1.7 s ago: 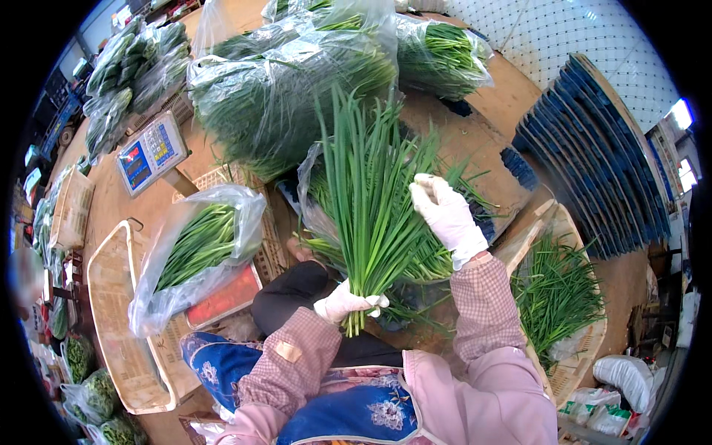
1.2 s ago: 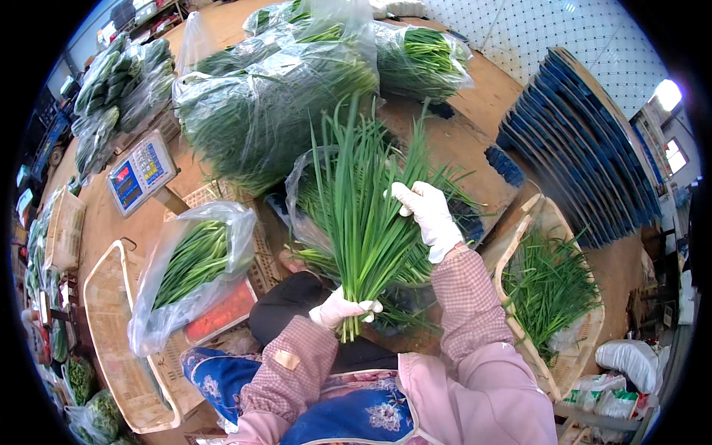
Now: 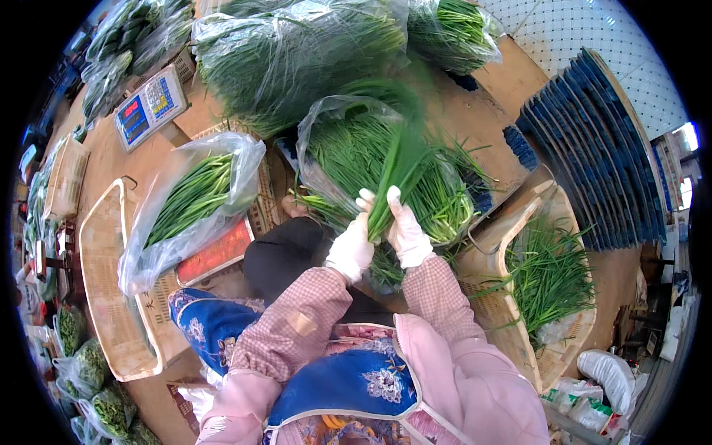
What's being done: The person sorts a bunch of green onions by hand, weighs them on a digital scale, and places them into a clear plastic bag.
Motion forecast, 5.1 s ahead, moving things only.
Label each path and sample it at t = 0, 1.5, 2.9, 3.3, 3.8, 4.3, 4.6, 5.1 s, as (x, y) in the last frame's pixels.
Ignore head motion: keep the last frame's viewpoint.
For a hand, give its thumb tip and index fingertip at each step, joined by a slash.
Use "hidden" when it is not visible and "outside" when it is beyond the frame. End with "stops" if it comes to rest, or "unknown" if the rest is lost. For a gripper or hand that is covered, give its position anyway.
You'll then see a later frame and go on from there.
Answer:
bunch of green onions: (395, 167) (180, 221) hidden hidden hidden hidden hidden hidden
small handful of green onions: hidden hidden (395, 184) (593, 173) hidden hidden hidden hidden
bunch of green onions: hidden hidden hidden hidden hidden (396, 202) (365, 185) (388, 171)
left hand: (378, 238)/(372, 215) (105, 264)/(89, 257) (385, 263)/(385, 261) (390, 265)/(389, 264) (378, 262)/(380, 263) (388, 235)/(383, 248) (372, 217)/(378, 221) (382, 220)/(386, 217)
right hand: (394, 194)/(380, 186) (206, 205)/(192, 174) (403, 215)/(411, 211) (570, 227)/(575, 226) (418, 235)/(447, 208) (409, 227)/(422, 220) (361, 236)/(366, 226) (382, 205)/(381, 204)

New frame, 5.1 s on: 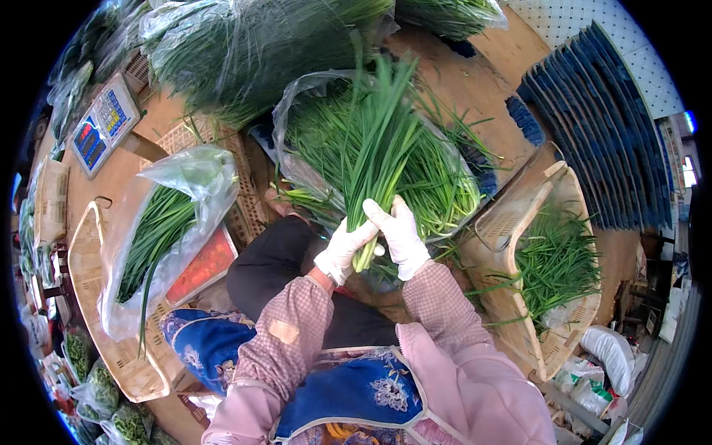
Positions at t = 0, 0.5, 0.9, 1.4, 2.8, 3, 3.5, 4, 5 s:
bunch of green onions: (376, 161) (370, 179) (397, 177) (390, 188) (397, 183) (386, 191) stops
left hand: (372, 222)/(376, 216) (368, 224)/(371, 220) (380, 233)/(380, 228) (358, 217)/(388, 230) (378, 237)/(364, 238) (369, 226)/(369, 235) (360, 219)/(371, 235) (366, 221)/(375, 235) (376, 234)/(377, 232)
right hand: (372, 204)/(371, 201) (376, 207)/(367, 212) (390, 207)/(373, 200) (390, 214)/(378, 211) (420, 191)/(418, 195) (415, 192)/(413, 196) (402, 187)/(403, 204) (400, 194)/(399, 203) (405, 214)/(400, 226)

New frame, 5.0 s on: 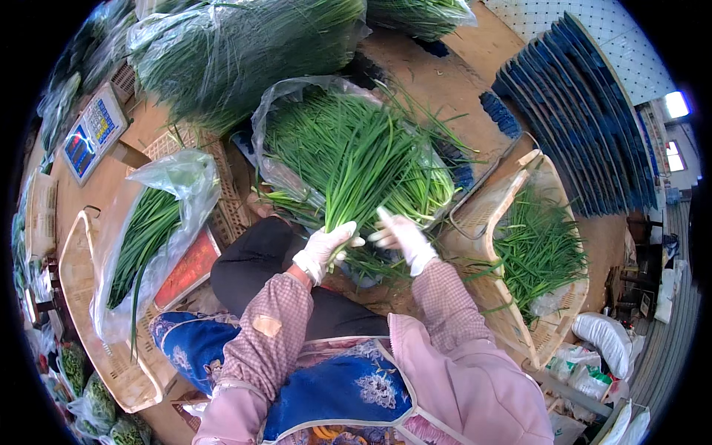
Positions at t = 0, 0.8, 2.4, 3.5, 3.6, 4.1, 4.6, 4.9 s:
bunch of green onions: (362, 184) (368, 165) (361, 195) (363, 196) (362, 195) (366, 196) (363, 197) (376, 202)
left hand: (355, 227)/(357, 227) (325, 254)/(344, 253) (320, 289)/(337, 284) (314, 290)/(332, 282) (313, 289)/(331, 282) (314, 291)/(330, 280) (312, 292)/(330, 283) (322, 289)/(337, 279)
right hand: (384, 209)/(381, 221) (491, 146)/(439, 140) (573, 212)/(577, 217) (523, 200)/(548, 175) (506, 181)/(534, 147) (454, 164)/(449, 122) (455, 158)/(451, 152) (489, 151)/(486, 147)

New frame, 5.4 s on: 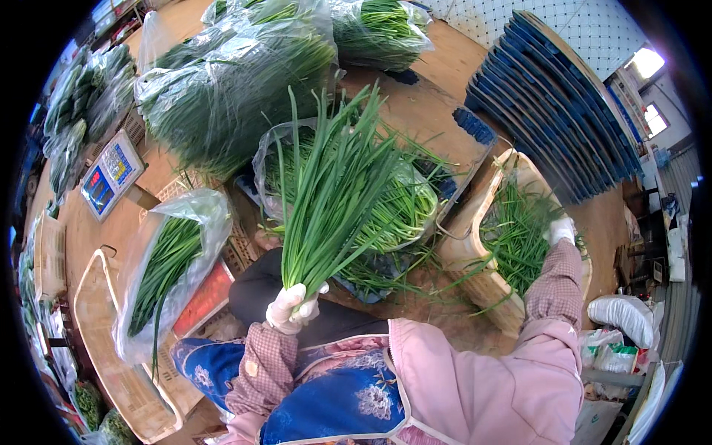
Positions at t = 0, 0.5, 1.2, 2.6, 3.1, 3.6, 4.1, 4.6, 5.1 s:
bunch of green onions: (328, 206) (326, 202) (334, 209) (377, 202) (366, 204) (360, 206) (362, 207) (363, 205) (383, 204)
left hand: (297, 290)/(320, 286) (295, 289)/(317, 286) (304, 295)/(325, 288) (353, 270)/(346, 244) (371, 260)/(368, 260) (371, 269)/(367, 267) (374, 272)/(365, 267) (370, 270)/(363, 266) (370, 276)/(351, 256)
right hand: (547, 224)/(555, 219) (434, 168)/(450, 128) (472, 154)/(475, 158) (364, 236)/(355, 233) (371, 227)/(352, 234) (391, 210)/(387, 198) (362, 204)/(377, 212) (399, 192)/(401, 199) (377, 227)/(360, 227)

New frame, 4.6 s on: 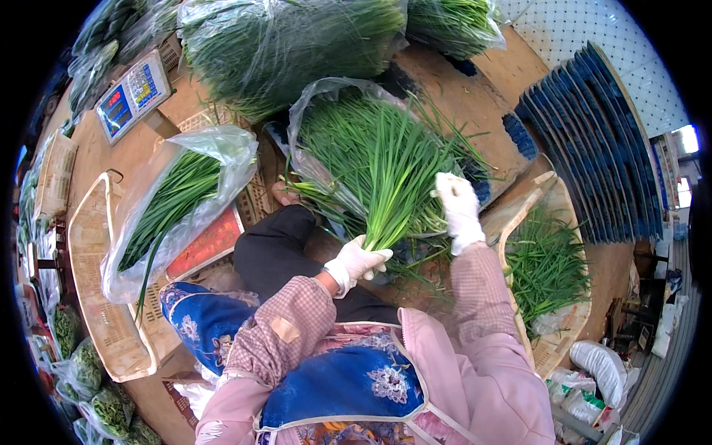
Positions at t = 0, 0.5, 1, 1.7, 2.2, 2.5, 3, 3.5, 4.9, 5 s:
bunch of green onions: (397, 184) (416, 188) (434, 147) (466, 123) (158, 305) (167, 291) (175, 197) (175, 197) hidden hidden
clear plastic bag of green onions: (178, 206) (178, 206) (178, 206) (178, 206) (193, 196) (175, 211) (167, 209) (171, 191) stops
left hand: (391, 253)/(383, 247) (387, 258)/(372, 233) (379, 245)/(373, 218) (369, 241)/(356, 225) (127, 281)/(114, 286) (112, 282)/(111, 283) (100, 280)/(87, 279) (195, 245)/(173, 225) (352, 227)/(356, 226) (352, 227)/(356, 227)
right hand: (439, 181)/(438, 188) (410, 211)/(389, 206) (380, 195)/(384, 187) (434, 124)/(422, 108) (178, 260)/(150, 249) (173, 217)/(151, 214) (184, 145)/(181, 139) (331, 199)/(327, 178) (418, 206)/(427, 203) (411, 206)/(421, 205)

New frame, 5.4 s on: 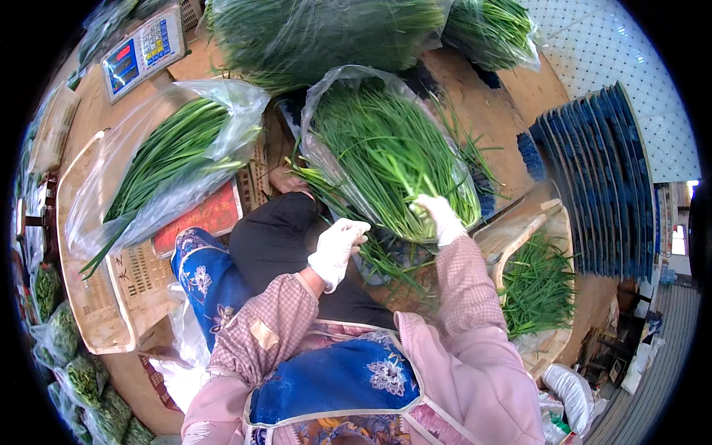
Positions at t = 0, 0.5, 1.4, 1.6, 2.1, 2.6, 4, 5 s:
bunch of green onions: (403, 167) (424, 155) (384, 177) (382, 179) (392, 178) (442, 166) (383, 189) (406, 154)
left hand: (360, 226)/(363, 227) (401, 212)/(401, 222) (385, 223)/(385, 216) (384, 231)/(381, 221) (372, 198)/(396, 232) (364, 203)/(376, 216) (391, 231)/(393, 233) (394, 245)/(389, 259)
right hand: (415, 198)/(410, 198) (409, 226)/(414, 218) (561, 250)/(566, 245) (533, 262)/(551, 253) (389, 214)/(390, 214) (431, 215)/(432, 209) (383, 233)/(386, 223) (413, 222)/(378, 205)

